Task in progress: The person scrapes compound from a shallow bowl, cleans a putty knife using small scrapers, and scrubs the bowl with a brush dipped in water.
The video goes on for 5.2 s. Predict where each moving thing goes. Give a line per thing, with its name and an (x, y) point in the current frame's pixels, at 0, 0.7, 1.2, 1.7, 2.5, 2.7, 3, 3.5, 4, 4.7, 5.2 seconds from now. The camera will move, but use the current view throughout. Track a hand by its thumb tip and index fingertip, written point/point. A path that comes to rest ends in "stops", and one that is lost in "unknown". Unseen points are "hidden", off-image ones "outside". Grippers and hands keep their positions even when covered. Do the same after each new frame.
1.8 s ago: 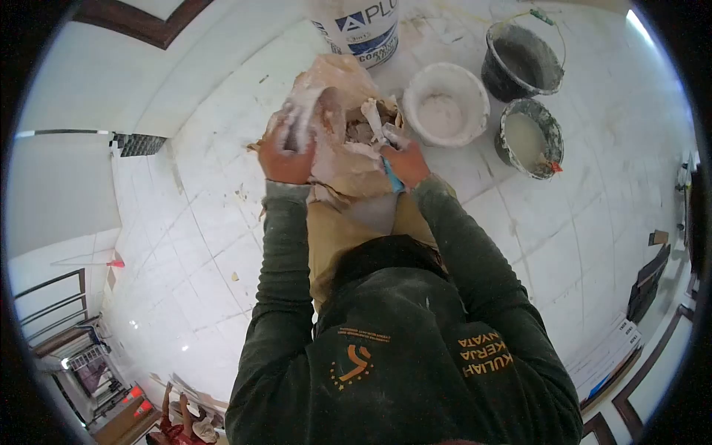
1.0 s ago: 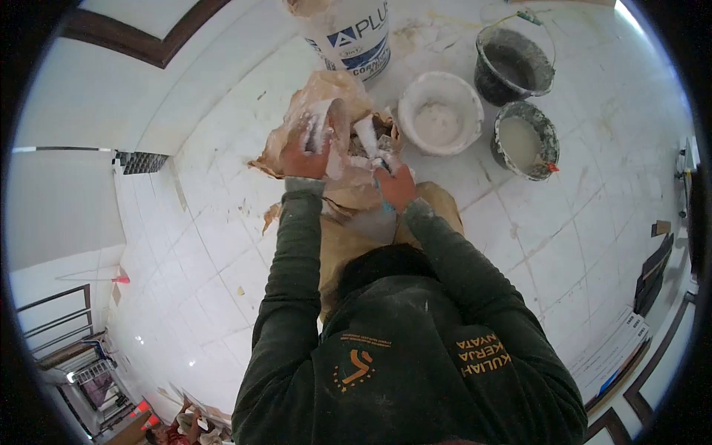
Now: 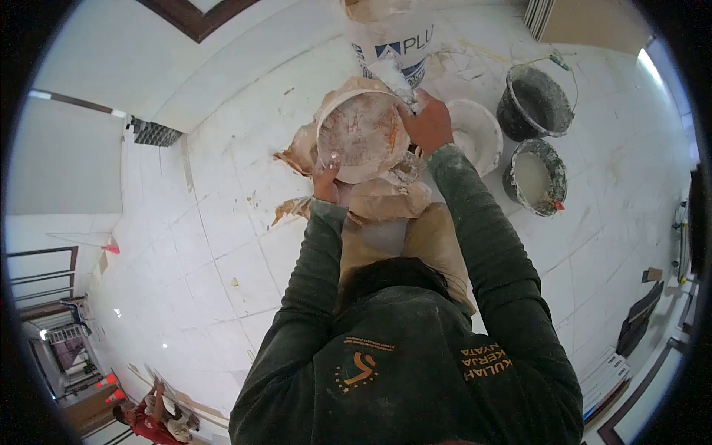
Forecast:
shallow plaster-coated bowl: (362, 136) (376, 119) (367, 119) (373, 118) (376, 119) (376, 122) (384, 118) (366, 121) (386, 125) (379, 123) (386, 125)
putty knife with blue handle: (404, 96) (413, 141) (414, 141) (394, 182) (422, 150) (394, 189) (396, 188) (416, 150) (415, 159) (396, 176) (398, 180)
left hand: (332, 157)/(329, 140) (345, 154)/(336, 137) (335, 157)/(336, 140) (347, 154)/(338, 140) (339, 152)/(334, 135) (357, 160)/(344, 144) (361, 160)/(349, 144) (340, 158)/(330, 135) (342, 157)/(336, 138) (360, 171)/(344, 150) (359, 158)/(351, 144)
right hand: (396, 107)/(411, 95) (414, 155)/(424, 145) (410, 152)/(423, 150) (394, 181)/(386, 178) (419, 161)/(424, 152) (388, 181)/(396, 169) (386, 184)/(393, 178) (421, 156)/(422, 148) (404, 170)/(416, 164) (397, 174)/(406, 171) (393, 178)/(400, 176)

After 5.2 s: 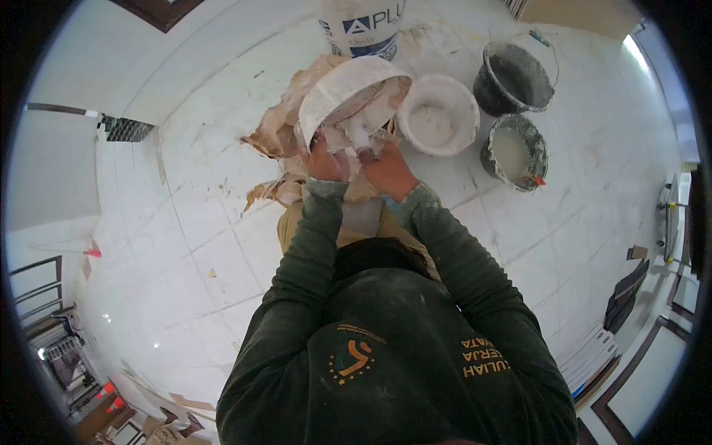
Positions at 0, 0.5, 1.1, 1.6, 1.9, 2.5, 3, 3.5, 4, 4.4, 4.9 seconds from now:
shallow plaster-coated bowl: (354, 100) (358, 99) (333, 92) (343, 92) (325, 94) (318, 94) (318, 97) (324, 102) (307, 104) (338, 122) (313, 116)
putty knife with blue handle: (368, 157) (377, 143) (392, 116) (359, 140) (379, 117) (355, 132) (367, 117) (335, 163) (355, 155) (351, 163) (371, 154)
left hand: (326, 136)/(318, 121) (327, 136)/(314, 119) (298, 128)/(292, 102) (300, 131)/(300, 104) (282, 128)/(290, 102) (275, 132)/(285, 102) (279, 127)/(281, 110) (307, 140)/(293, 125) (284, 129)/(267, 122) (316, 140)/(301, 129) (289, 142)/(277, 131)
right hand: (363, 155)/(371, 152) (371, 145)/(379, 145) (390, 122)/(395, 108) (360, 139)/(369, 133) (368, 125)/(378, 121) (352, 136)/(357, 126) (359, 128)/(371, 121) (324, 154)/(326, 160) (347, 149)/(356, 153) (345, 146)/(338, 145) (368, 145)/(364, 148)

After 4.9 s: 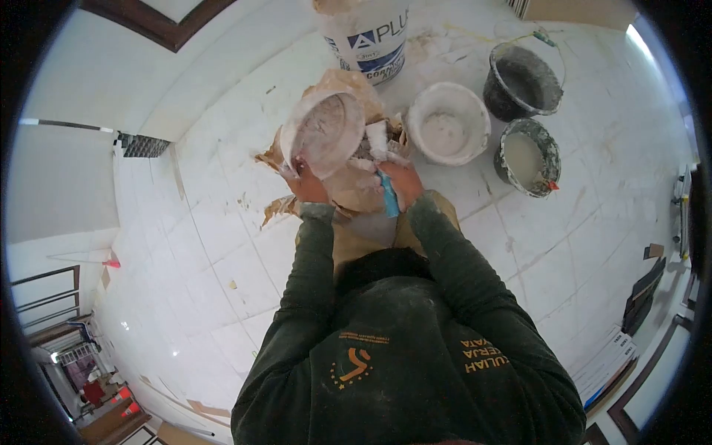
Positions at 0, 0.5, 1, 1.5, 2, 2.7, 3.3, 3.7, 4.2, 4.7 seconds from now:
shallow plaster-coated bowl: (325, 132) (416, 168) (502, 226) (491, 243) stops
putty knife with blue handle: (383, 169) (472, 188) (513, 265) (503, 275) (423, 179) (338, 174) (332, 171) (341, 203) (333, 206) (329, 198)
flat rectangular scraper: hidden hidden (396, 154) (396, 154) (396, 154) (400, 148) (371, 133) (366, 171) (376, 207) (374, 203)
left hand: (302, 160)/(290, 150) (382, 182)/(389, 172) (387, 191)/(392, 188) (406, 189)/(406, 185) (423, 205)/(423, 198) (344, 187)/(344, 176) (338, 173)/(338, 163) (347, 204)/(349, 193) (349, 207)/(340, 191) (342, 198)/(336, 187)
right hand: (379, 160)/(375, 163) (459, 185)/(462, 177) (512, 251)/(514, 250) (506, 261)/(505, 264) (430, 177)/(420, 176) (400, 157)/(418, 147) (386, 136)/(382, 129) (375, 177)/(378, 159) (380, 208)/(380, 188) (377, 205)/(374, 189)

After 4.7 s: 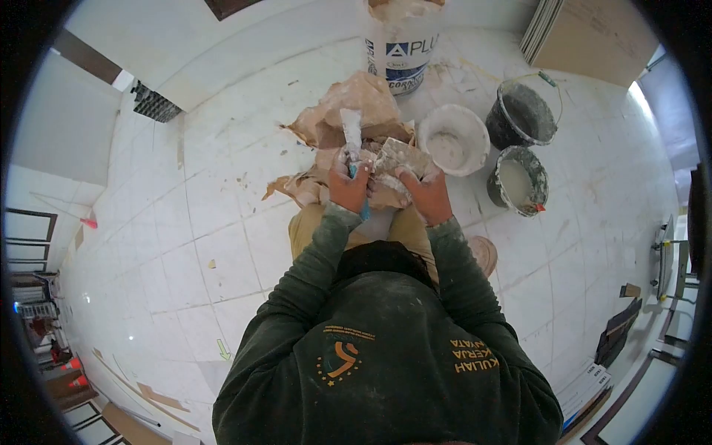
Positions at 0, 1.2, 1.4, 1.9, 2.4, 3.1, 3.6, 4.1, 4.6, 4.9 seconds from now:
putty knife with blue handle: (355, 161) (295, 151) (300, 148) (290, 155) (364, 157) (361, 167) (363, 174) (361, 168) (362, 172) (363, 174)
flat rectangular scraper: (402, 165) (435, 161) (436, 160) (436, 149) (381, 164) (376, 156) (376, 157) (376, 157) stops
left hand: (369, 162)/(363, 154) (325, 145)/(288, 145) (324, 145)/(290, 145) (306, 166)/(288, 155) (370, 172)/(373, 153) (365, 180)/(367, 159) (363, 182)/(367, 162) (362, 181)/(365, 146) (363, 182)/(366, 152) (363, 185)/(367, 153)
right hand: (401, 170)/(398, 159) (437, 169)/(438, 164) (434, 167)/(436, 164) (435, 160)/(434, 153) (380, 181)/(369, 154) (371, 176)/(370, 150) (373, 178)/(372, 155) (371, 177)/(373, 156) (376, 171)/(376, 155) (378, 172)/(376, 157)

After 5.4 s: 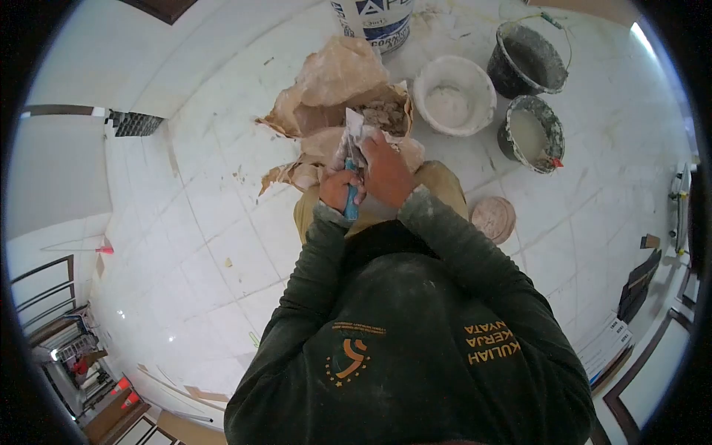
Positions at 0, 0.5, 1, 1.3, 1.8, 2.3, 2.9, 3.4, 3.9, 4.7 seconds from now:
flat rectangular scraper: (366, 142) (364, 134) (362, 129) (359, 130) (373, 118) (410, 128) (376, 157) (370, 146) (368, 147) (371, 142)
left hand: (354, 178)/(353, 136) (354, 180)/(353, 138) (354, 182)/(350, 138) (353, 184)/(351, 140) (355, 183)/(356, 142) (349, 163)/(353, 137) (355, 173)/(358, 133) stops
right hand: (366, 156)/(362, 138) (363, 157)/(360, 137) (363, 155)/(358, 131) (363, 151)/(359, 129) (372, 135)/(372, 119) (405, 132)/(407, 117) (374, 179)/(365, 153) (369, 165)/(363, 142) (371, 160)/(363, 136) (375, 149)/(369, 132)

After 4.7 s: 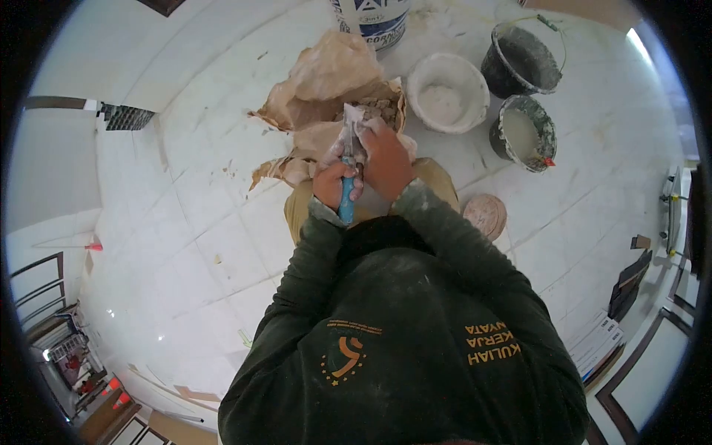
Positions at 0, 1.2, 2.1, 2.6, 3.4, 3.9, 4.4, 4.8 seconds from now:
putty knife with blue handle: (348, 162) (359, 168) (364, 177) (369, 174) (366, 183) (354, 171) (364, 178) (365, 175)
flat rectangular scraper: (365, 136) (423, 126) (385, 146) (433, 125) (419, 115) (421, 142) (382, 178) (382, 154)
left hand: (350, 165)/(357, 137) (360, 164)/(371, 130) (371, 171)/(373, 136) (371, 164)/(381, 137) (371, 170)/(382, 162) (354, 164)/(367, 134) (363, 185)/(374, 139) (365, 187)/(372, 142)
right hand: (369, 143)/(363, 125) (419, 138)/(413, 110) (391, 159)/(384, 131) (426, 138)/(433, 116) (411, 117)/(420, 109) (415, 151)/(411, 127) (382, 188)/(376, 158) (386, 178)/(381, 150)

